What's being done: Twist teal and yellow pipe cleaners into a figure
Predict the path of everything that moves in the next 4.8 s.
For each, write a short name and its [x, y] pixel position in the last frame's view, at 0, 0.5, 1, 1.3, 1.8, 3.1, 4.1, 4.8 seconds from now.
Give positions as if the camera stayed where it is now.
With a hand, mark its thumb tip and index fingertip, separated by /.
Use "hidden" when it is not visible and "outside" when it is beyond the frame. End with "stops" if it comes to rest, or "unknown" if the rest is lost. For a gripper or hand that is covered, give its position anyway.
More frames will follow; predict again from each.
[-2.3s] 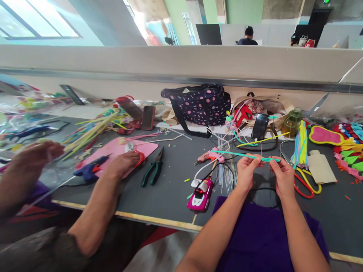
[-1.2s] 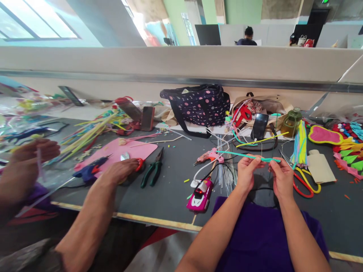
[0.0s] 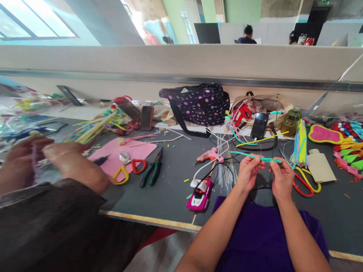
right hand: [272, 162]/[273, 161] [273, 162]/[274, 160] [274, 162]/[275, 159] [274, 161]/[274, 160] [273, 164]/[273, 164] [273, 164]/[273, 163] [273, 163]/[272, 162] [292, 156]/[288, 155]

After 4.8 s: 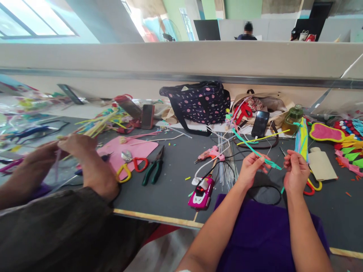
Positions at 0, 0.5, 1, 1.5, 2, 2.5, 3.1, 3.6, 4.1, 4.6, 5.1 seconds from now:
teal pipe cleaner: [256, 153] [255, 153] [253, 151] [253, 152] [254, 153] [259, 155] [261, 156] [263, 156] [267, 152] stops
right hand: [293, 154]/[289, 153] [295, 155]/[290, 156] [273, 158]/[272, 156] [271, 159]/[272, 157] [271, 160]/[272, 159] [271, 161]/[272, 160] [271, 164]/[271, 164] stops

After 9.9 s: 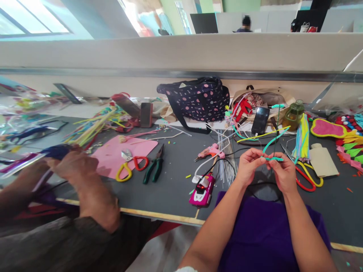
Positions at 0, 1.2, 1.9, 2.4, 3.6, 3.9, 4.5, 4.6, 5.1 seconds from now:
right hand: [270, 161]/[270, 157] [267, 163]/[267, 159] [268, 163]/[269, 159] [269, 162]/[270, 158] [293, 152]/[277, 149] [275, 155]/[274, 153] [272, 156]/[272, 153] [271, 156]/[272, 154] [269, 156]/[269, 152]

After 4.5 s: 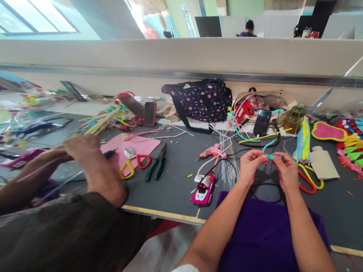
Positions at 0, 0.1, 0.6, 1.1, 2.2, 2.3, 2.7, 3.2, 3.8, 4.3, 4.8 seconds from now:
teal pipe cleaner: [266, 147] [266, 147] [270, 147] [277, 151] [288, 149] [287, 149] [269, 139] [281, 139] [281, 144] [298, 157] [297, 156]
left hand: [267, 157]/[264, 155] [267, 157]/[264, 155] [268, 157]/[265, 155] [268, 159]/[266, 157] [270, 161]/[269, 159] [270, 160]/[269, 159] [269, 159]/[267, 158] [275, 162]/[272, 161] [274, 162]/[272, 163] [266, 156]/[265, 157] [267, 156]/[265, 157]
right hand: [273, 157]/[274, 155] [273, 158]/[274, 156] [271, 157]/[271, 153] [271, 157]/[272, 156] [270, 158]/[272, 159] [270, 158]/[272, 158] [272, 157]/[274, 157] [279, 156]/[283, 153] [274, 160]/[273, 158] [284, 155]/[284, 155] [279, 155]/[279, 156]

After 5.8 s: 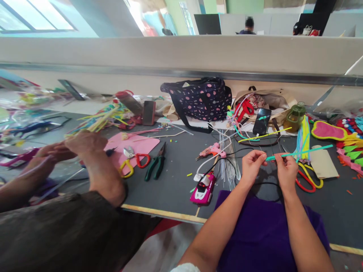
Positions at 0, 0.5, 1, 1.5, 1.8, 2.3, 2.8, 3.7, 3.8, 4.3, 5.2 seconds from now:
teal pipe cleaner: [297, 153] [299, 155] [297, 161] [297, 161] [296, 162] [295, 162] [289, 153] [286, 162] [286, 163] [282, 161] [284, 156]
left hand: [267, 155]/[265, 156] [269, 158]/[265, 155] [271, 158]/[269, 158] [269, 156]/[270, 159] [269, 157]/[268, 159] [269, 157]/[268, 158] [268, 156]/[266, 158] [275, 163]/[272, 165] [275, 164]/[273, 166] [273, 163]/[271, 165] [271, 161]/[269, 163]
right hand: [277, 154]/[276, 157] [277, 155]/[278, 156] [275, 155]/[276, 156] [275, 156]/[278, 157] [274, 156]/[276, 157] [274, 157]/[277, 158] [288, 153]/[286, 155] [290, 152]/[291, 148] [290, 152]/[292, 147] [297, 151]/[292, 145] [289, 155]/[292, 152]

